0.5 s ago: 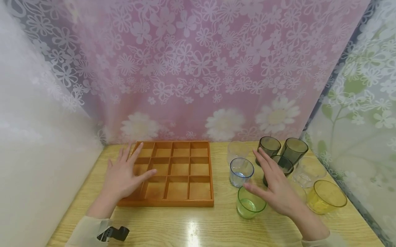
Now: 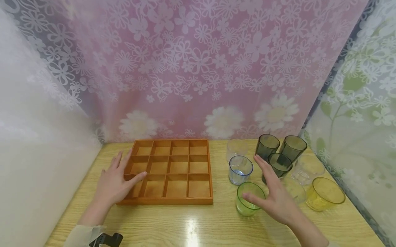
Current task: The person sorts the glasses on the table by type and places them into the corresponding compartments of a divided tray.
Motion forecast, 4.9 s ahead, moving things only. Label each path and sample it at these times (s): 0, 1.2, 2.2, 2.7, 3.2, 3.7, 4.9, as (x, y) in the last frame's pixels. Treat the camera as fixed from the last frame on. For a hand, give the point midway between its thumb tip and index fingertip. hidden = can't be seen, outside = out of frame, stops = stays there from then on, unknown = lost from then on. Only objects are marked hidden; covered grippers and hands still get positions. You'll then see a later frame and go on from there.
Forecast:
green glass: (250, 199) (250, 199) (250, 198) (248, 193) (237, 185) (228, 177) (209, 155)
left hand: (142, 160) (128, 171) (127, 178) stops
right hand: (252, 174) (249, 192) (246, 195) (244, 190) (233, 183) (224, 176) (206, 155)

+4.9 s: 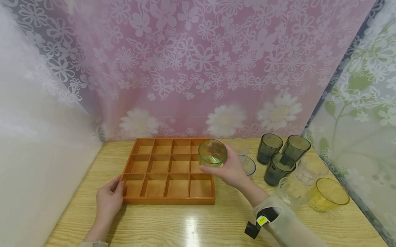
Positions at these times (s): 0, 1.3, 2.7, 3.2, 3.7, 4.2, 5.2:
green glass: (212, 155) (182, 139) (160, 138) (162, 140) (161, 142) stops
right hand: (209, 154) (180, 138) (160, 136) (161, 137) (162, 140) (165, 140) (173, 135)

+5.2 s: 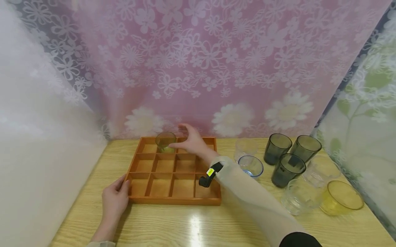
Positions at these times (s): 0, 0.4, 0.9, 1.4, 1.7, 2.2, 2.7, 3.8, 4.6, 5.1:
right hand: (178, 134) (184, 135) (200, 136) (226, 139) (240, 143) (256, 150) (273, 158) (312, 183) (306, 191) (298, 193)

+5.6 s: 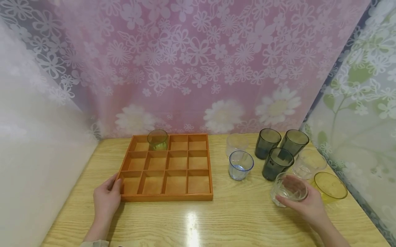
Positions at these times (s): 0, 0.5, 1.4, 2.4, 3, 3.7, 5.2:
clear glass: (288, 189) (286, 188) (267, 175) (228, 158) (210, 151) (187, 148) (153, 153)
right hand: (285, 186) (282, 184) (262, 172) (224, 156) (207, 149) (185, 145) (153, 151)

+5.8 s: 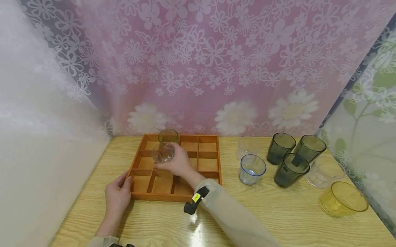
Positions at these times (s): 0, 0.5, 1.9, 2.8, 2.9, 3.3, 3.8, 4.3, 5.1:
right hand: (165, 154) (166, 154) (194, 146) (224, 148) (226, 148) (242, 150) (277, 156) (313, 165) (352, 182)

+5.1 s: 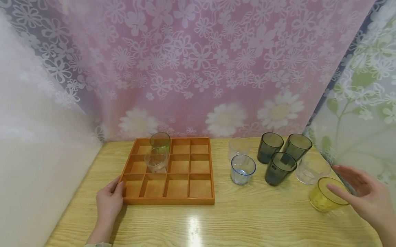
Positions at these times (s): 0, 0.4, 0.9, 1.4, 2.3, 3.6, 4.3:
yellow glass: (329, 194) (329, 194) (330, 194) (327, 195) (306, 188) (239, 168) (219, 147)
right hand: (335, 176) (332, 181) (329, 185) (322, 188) (304, 182) (243, 165) (222, 146)

